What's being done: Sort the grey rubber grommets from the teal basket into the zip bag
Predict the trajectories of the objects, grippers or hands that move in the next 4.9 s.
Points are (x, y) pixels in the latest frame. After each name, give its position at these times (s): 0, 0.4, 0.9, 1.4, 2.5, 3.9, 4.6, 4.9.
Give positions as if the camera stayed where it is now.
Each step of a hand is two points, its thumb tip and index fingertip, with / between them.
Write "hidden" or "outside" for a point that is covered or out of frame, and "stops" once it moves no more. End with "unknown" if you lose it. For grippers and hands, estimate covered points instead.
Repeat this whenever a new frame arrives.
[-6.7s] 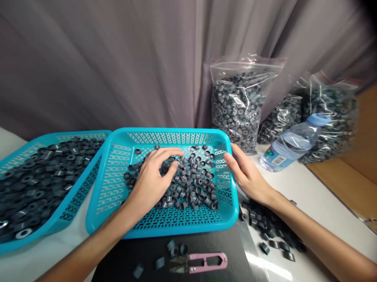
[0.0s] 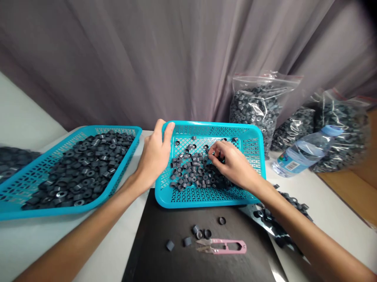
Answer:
grey rubber grommet: hidden hidden hidden (215, 171) (210, 198) (207, 221) stops
right hand: (212, 157)/(210, 156) (210, 158)/(207, 159) (222, 164)/(219, 162) (219, 175)/(212, 169) (214, 201)/(206, 203) (223, 171)/(224, 173) (211, 189)/(208, 179) (208, 198)/(205, 182)

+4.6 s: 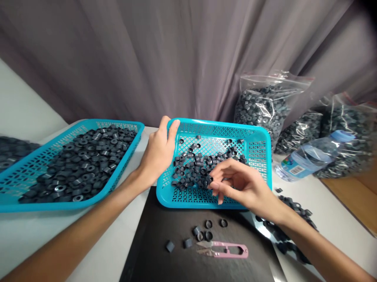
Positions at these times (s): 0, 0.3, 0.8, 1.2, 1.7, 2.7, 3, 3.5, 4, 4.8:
grey rubber grommet: (209, 181) (209, 183) (212, 177) (211, 178) (211, 204) (236, 224) stops
right hand: (215, 190)/(212, 179) (212, 199)/(209, 182) (213, 186)/(206, 174) (212, 188)/(206, 176) (217, 212)/(210, 206) (218, 164)/(210, 154) (203, 171)/(197, 156) (229, 168)/(228, 149) (207, 175)/(200, 154) (198, 159)/(195, 141)

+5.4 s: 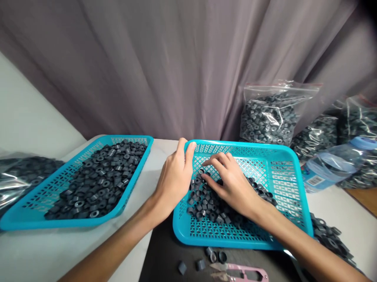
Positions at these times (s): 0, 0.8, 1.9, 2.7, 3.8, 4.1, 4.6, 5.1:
teal perforated basket: (240, 194) (241, 196) (239, 186) (241, 183) (234, 186) stops
left hand: (194, 144)/(193, 153) (197, 146)/(197, 154) (192, 138)/(190, 147) (192, 136)/(189, 146) (192, 137)/(188, 147) (194, 138)/(189, 147) (195, 138)/(190, 147) (194, 140)/(191, 149)
right hand: (206, 175)/(203, 167) (233, 163)/(231, 163) (296, 157)/(310, 164) (302, 157)/(305, 163) (286, 156)/(287, 156) (259, 182)/(251, 183) (254, 182)/(254, 184) (257, 183)/(257, 180)

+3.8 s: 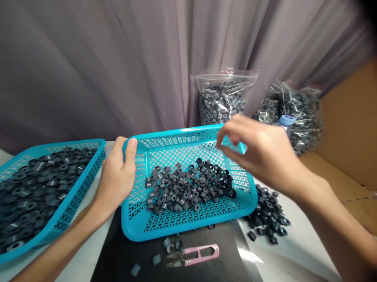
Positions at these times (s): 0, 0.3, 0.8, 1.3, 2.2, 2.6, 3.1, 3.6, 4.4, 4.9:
teal perforated basket: (188, 183) (188, 182) (188, 182) (189, 182) (188, 185) (188, 185) (187, 187) (187, 187) (184, 188) (161, 173)
grey rubber grommet: hidden hidden hidden hidden (182, 187) (186, 183) (193, 175) (188, 171) hidden hidden
left hand: (136, 141)/(135, 152) (137, 141)/(135, 151) (139, 142)/(137, 152) (139, 144)/(138, 154) (140, 145)/(139, 156) (140, 145)/(139, 156) (138, 145)/(142, 152) (137, 145)/(143, 149) (136, 144)/(142, 147) (120, 137)/(130, 142)
right hand: (222, 147)/(224, 147) (210, 174)/(204, 176) (206, 175)/(208, 177) (205, 176)/(205, 173) (187, 189)/(179, 183) (189, 187)/(185, 183) (196, 178)/(199, 184) (189, 168)/(190, 184) (212, 137)/(218, 152) (208, 141)/(208, 144)

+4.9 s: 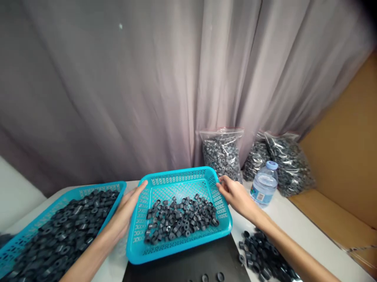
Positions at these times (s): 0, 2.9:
clear zip bag of grommets: (222, 154) (236, 176)
right hand: (217, 183)/(217, 186) (223, 150)/(207, 133)

